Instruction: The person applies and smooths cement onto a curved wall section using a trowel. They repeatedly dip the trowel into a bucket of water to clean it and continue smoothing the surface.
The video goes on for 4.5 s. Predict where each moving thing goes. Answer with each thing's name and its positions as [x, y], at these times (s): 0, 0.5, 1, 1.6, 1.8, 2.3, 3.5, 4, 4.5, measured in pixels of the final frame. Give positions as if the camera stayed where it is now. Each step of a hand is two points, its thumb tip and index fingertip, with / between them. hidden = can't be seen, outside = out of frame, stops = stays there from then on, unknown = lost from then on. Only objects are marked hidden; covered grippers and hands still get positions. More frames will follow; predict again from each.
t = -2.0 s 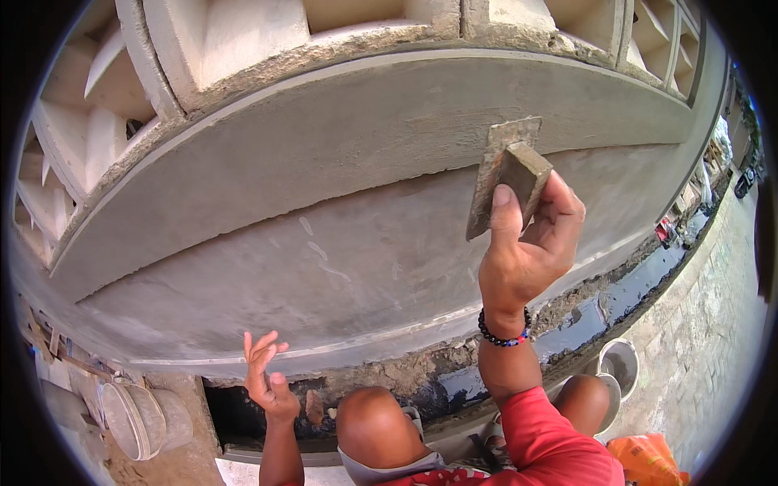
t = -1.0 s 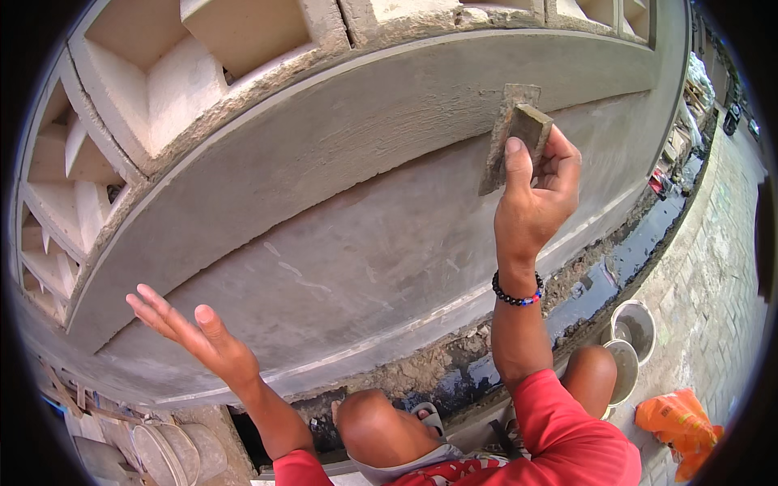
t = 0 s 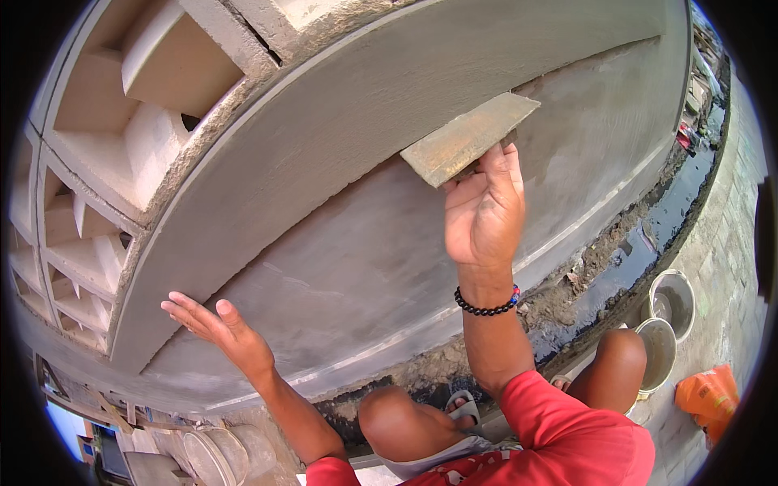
metal trowel with wooden handle: [470, 140] [296, 264] [338, 189] [242, 270] [402, 163] [538, 95] [539, 108] [317, 249] [470, 138]
left hand: [219, 302]/[173, 294] [214, 321]/[179, 291] [202, 343]/[176, 300] [203, 413]/[164, 354] [210, 424]/[169, 368] [228, 399]/[187, 349] [218, 304]/[174, 297] [204, 318]/[168, 302] [203, 314]/[162, 304]
right hand: [499, 139]/[493, 129] [304, 272]/[315, 243] [337, 206]/[354, 179] [286, 268]/[274, 235] [399, 180]/[428, 138] [538, 94]/[557, 76] [566, 109]/[542, 94] [333, 259]/[328, 231] [490, 142]/[464, 122]

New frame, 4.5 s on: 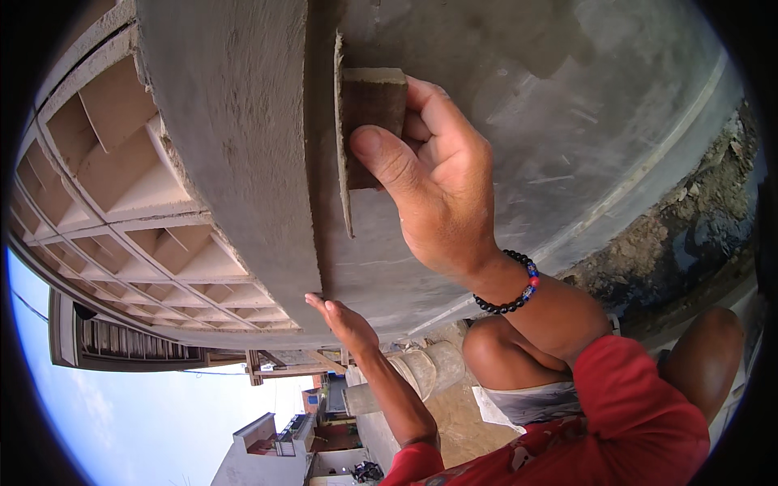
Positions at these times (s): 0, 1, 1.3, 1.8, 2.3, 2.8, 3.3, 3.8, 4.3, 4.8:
metal trowel with wooden handle: [359, 128] [319, 210] [297, 282] [360, 208] [379, 176] [315, 212] [335, 97] outside [225, 107] hidden
left hand: [326, 303]/[310, 297] [324, 322]/[314, 296] [321, 349]/[313, 310] [335, 336]/[324, 304] [328, 343]/[315, 314] [328, 365]/[312, 338] [341, 359]/[324, 322] [394, 356]/[389, 299] [504, 340]/[510, 292] [616, 316]/[641, 270]
right hand: [364, 129]/[365, 89] [354, 222]/[321, 195] [335, 282]/[300, 270] [354, 224]/[359, 164] [369, 191]/[373, 142] [328, 224]/[299, 198] [340, 125]/[315, 72] [309, 40]/outside [223, 208]/outside unknown

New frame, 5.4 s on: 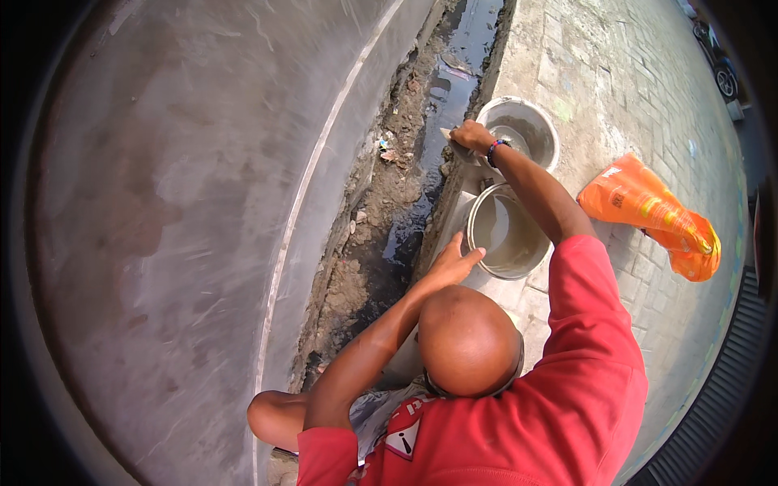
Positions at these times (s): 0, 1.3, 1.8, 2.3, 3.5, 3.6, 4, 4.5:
metal trowel with wooden handle: [452, 135] [670, 146] [708, 240] [694, 223] [497, 300] [498, 296] [527, 301] [567, 283]
small white bucket of murky water: [508, 231] [401, 255] outside outside [386, 485] [384, 476] [397, 453] [430, 383]
white cement bucket with wire handle: [518, 139] [617, 165] [656, 265] [650, 290] [454, 336] [462, 337] [465, 347] [489, 318]
left hand: [481, 251]/[457, 229] [393, 298]/[402, 276] outside/[380, 452] outside [406, 471]/[403, 463] [405, 464]/[399, 456] [414, 440]/[398, 429] [441, 381]/[416, 373]
right hand: [457, 140]/[457, 139] [683, 135]/[673, 136] [714, 245]/[709, 234] [701, 209]/[691, 211] [495, 287]/[489, 287] [499, 285]/[492, 285] [537, 284]/[523, 289] [577, 269]/[563, 275]

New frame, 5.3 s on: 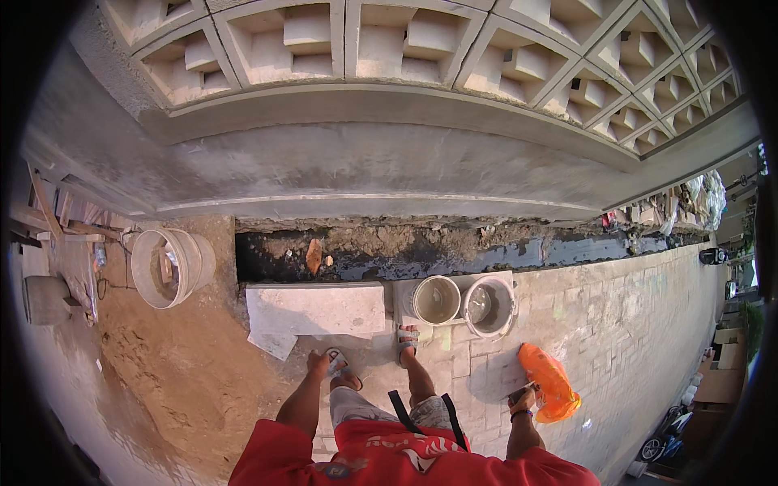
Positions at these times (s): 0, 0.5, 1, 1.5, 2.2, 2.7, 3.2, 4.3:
metal trowel with wooden handle: [520, 394] [498, 369] [483, 373] [479, 385] [474, 382] [483, 391] [491, 361] [479, 359]
left hand: [324, 354]/[317, 351] [251, 366]/[249, 361] [264, 387]/[264, 381] [272, 367]/[273, 363] [284, 355]/[283, 351] [282, 372]/[281, 370] [290, 396]/[291, 392] [231, 94]/[205, 80]
right hand: [531, 386]/[524, 387] [510, 362]/[505, 361] [497, 365]/[493, 363] [488, 378]/[486, 376] [484, 379]/[481, 377] [492, 383]/[490, 382] [499, 352]/[497, 351] [487, 353]/[484, 352]

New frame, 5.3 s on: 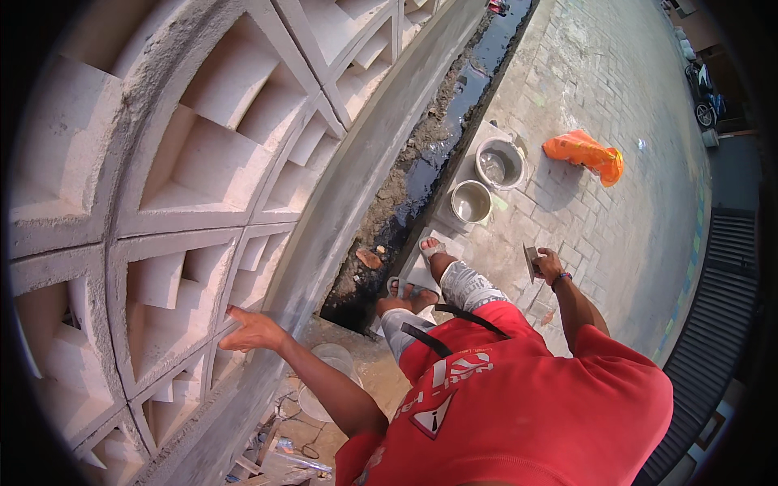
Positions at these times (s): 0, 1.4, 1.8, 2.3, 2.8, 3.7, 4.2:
metal trowel with wooden handle: [532, 262] [478, 197] [411, 154] [367, 141] [346, 189] [372, 173] [331, 217]
left hand: [226, 301]/[229, 329] [154, 366]/[145, 387] [171, 341]/[152, 356] [174, 340]/[166, 352] [171, 342]/[159, 354] [174, 354]/[167, 367] [176, 340]/[163, 355]
right hand: [534, 257]/[534, 251] [485, 198]/[482, 193] [423, 152]/[408, 142] [383, 135]/[369, 124] [355, 182]/[341, 181] [379, 169]/[368, 164] [338, 214]/[324, 215]

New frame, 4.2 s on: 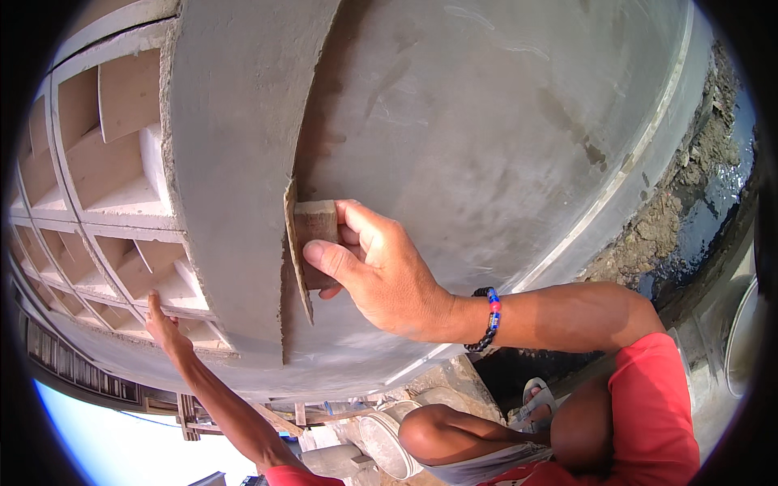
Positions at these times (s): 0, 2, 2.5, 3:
metal trowel with wooden handle: [305, 247] outside [351, 154] outside
right hand: [314, 245]/[307, 234] outside [362, 110]/[355, 96] outside

